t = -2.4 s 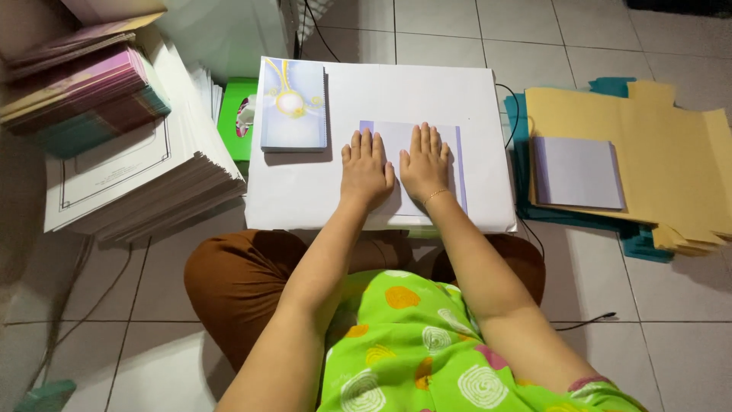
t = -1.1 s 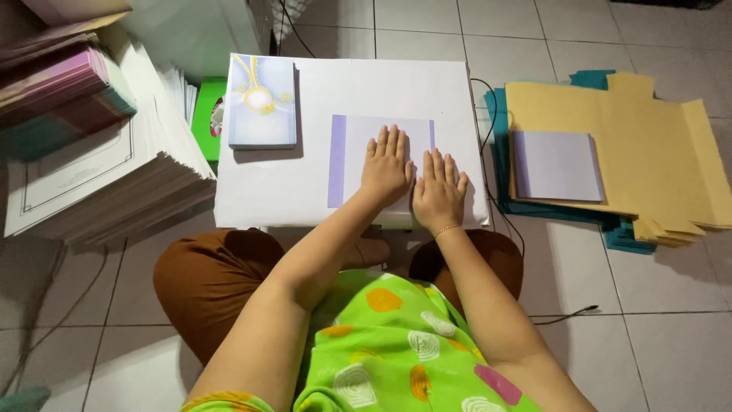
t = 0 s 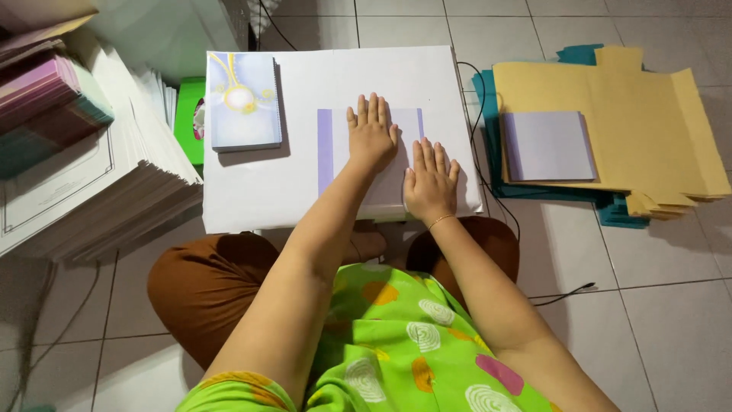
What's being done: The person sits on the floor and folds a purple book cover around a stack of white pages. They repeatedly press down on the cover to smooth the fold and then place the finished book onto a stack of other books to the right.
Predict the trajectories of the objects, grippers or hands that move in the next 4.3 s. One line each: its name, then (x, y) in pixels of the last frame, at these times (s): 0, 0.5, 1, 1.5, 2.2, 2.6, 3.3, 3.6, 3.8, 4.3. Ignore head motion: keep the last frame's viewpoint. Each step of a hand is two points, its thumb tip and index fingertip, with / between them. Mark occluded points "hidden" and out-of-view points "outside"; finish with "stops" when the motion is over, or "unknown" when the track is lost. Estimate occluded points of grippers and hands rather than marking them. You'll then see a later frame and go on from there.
left hand: (396, 127)/(380, 101) (353, 192)/(339, 162) (391, 168)/(380, 140) (394, 163)/(381, 134) (387, 185)/(375, 154) (391, 130)/(376, 105) (341, 198)/(324, 168) (395, 172)/(384, 142) (392, 129)/(378, 102) (363, 195)/(354, 165)

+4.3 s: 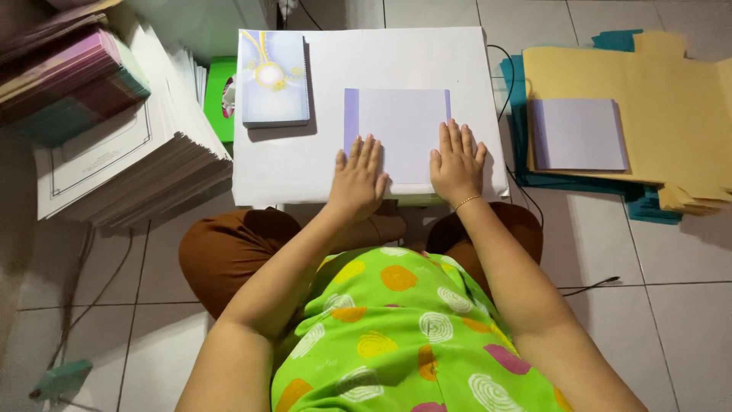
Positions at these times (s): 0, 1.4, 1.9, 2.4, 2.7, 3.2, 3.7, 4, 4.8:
purple book cover: (398, 135) (398, 135) (398, 135) (398, 135) (328, 124) (341, 117) (341, 117) (341, 117) hidden
purple book cover: (273, 77) (298, 123) (360, 135) (398, 144) (389, 141) (397, 144) (395, 141) (400, 140) (389, 138)
left hand: (387, 173)/(378, 143) (290, 167)/(258, 155) (359, 162)/(353, 149) (357, 166)/(348, 151) (355, 178)/(337, 147) (374, 182)/(349, 144) (382, 191)/(349, 142) (381, 185)/(350, 142) (374, 147)/(364, 120)
right hand: (434, 153)/(442, 127) (335, 146)/(344, 128) (363, 190)/(356, 166) (407, 176)/(414, 155) (407, 170)/(441, 130) (418, 190)/(439, 149) (433, 173)/(442, 146) (437, 169)/(444, 145) (431, 166)/(414, 152)

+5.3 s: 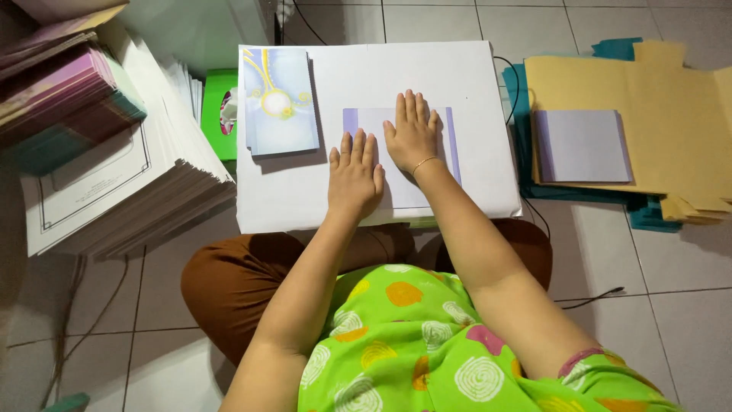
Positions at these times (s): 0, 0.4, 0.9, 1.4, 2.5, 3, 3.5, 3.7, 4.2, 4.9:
right hand: (386, 123)/(400, 98) (418, 207)/(425, 175) (391, 172)/(399, 143) (388, 174)/(396, 144) (386, 120)/(401, 97) (434, 211)/(446, 181) (387, 169)/(396, 140) (386, 120)/(397, 96) (409, 215)/(423, 182) (381, 150)/(393, 124)

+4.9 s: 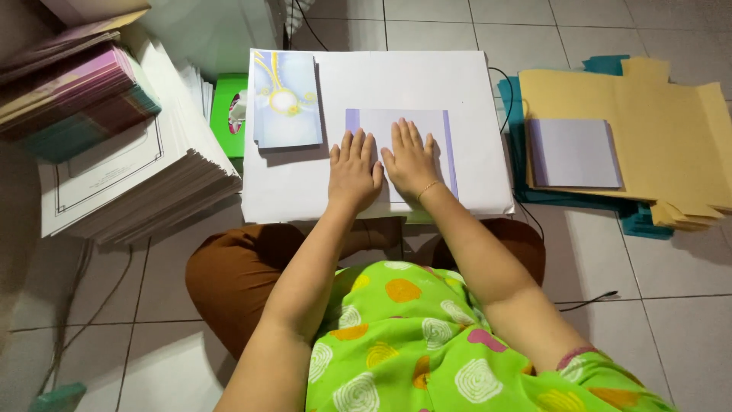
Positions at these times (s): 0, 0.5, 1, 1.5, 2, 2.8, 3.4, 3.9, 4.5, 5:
left hand: (380, 164)/(371, 138) (378, 162)/(369, 135) (382, 164)/(357, 139) (422, 124)/(405, 97) (371, 179)/(352, 152) (415, 129)/(400, 103) (367, 184)/(346, 156) (416, 129)/(402, 103) (381, 191)/(366, 161) (416, 181)/(405, 152)
right hand: (382, 150)/(393, 126) (391, 181)/(402, 153) (433, 168)/(442, 142) stops

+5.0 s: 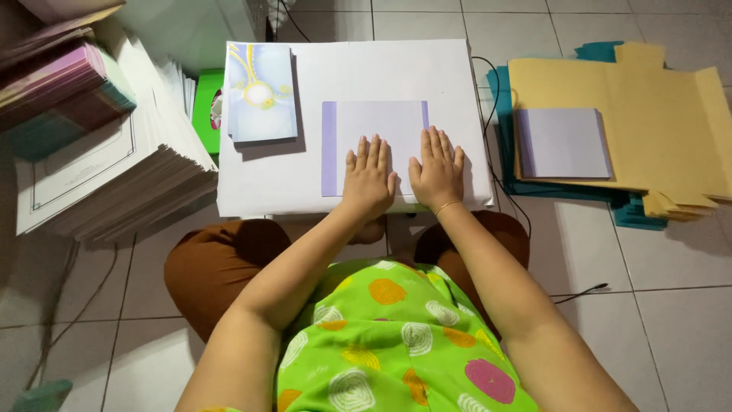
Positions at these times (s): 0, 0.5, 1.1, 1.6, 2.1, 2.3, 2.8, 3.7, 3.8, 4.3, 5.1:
purple book cover: (262, 92) (262, 92) (262, 92) (262, 92) (262, 92) (262, 92) (262, 92) (320, 100) (338, 93) (368, 118) (378, 148)
left hand: (395, 173)/(384, 144) (399, 137)/(388, 110) (345, 184)/(328, 156) (396, 116)/(380, 91) (383, 187)/(376, 156) (341, 174)/(327, 146) (249, 148)/(216, 147) (343, 150)/(346, 142) (346, 154)/(361, 153) (367, 171)/(374, 162) (325, 172)/(320, 164)
right hand: (411, 161)/(423, 134) (411, 161)/(423, 133) (412, 161)/(422, 133) (412, 161)/(424, 134) (412, 160)/(423, 133) (410, 159)/(415, 141) (329, 142)/(334, 133) (354, 175)/(348, 155) (364, 179)/(357, 159) (380, 183)/(402, 160) (428, 176)/(433, 162)

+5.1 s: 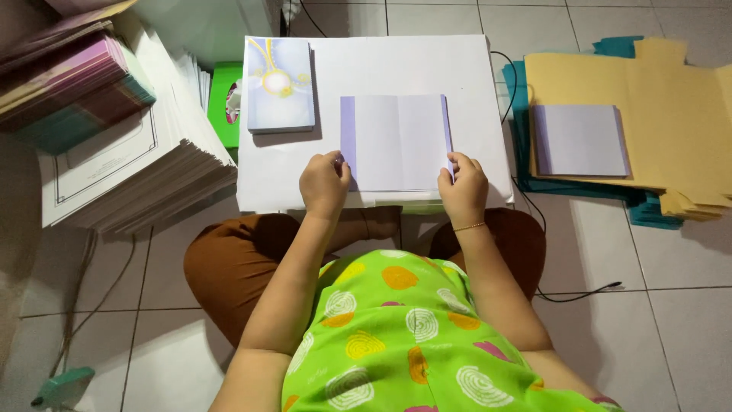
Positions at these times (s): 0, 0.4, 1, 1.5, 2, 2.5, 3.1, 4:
left hand: (343, 166)/(338, 158) (371, 150)/(370, 122) (382, 155)/(376, 126) (378, 151)/(366, 123) stops
right hand: (446, 171)/(452, 157) (444, 174)/(445, 161) (382, 120)/(394, 96) (401, 187)/(411, 156) (390, 181)/(397, 152) (385, 128)/(398, 103) (411, 200)/(425, 169) (391, 185)/(401, 155)

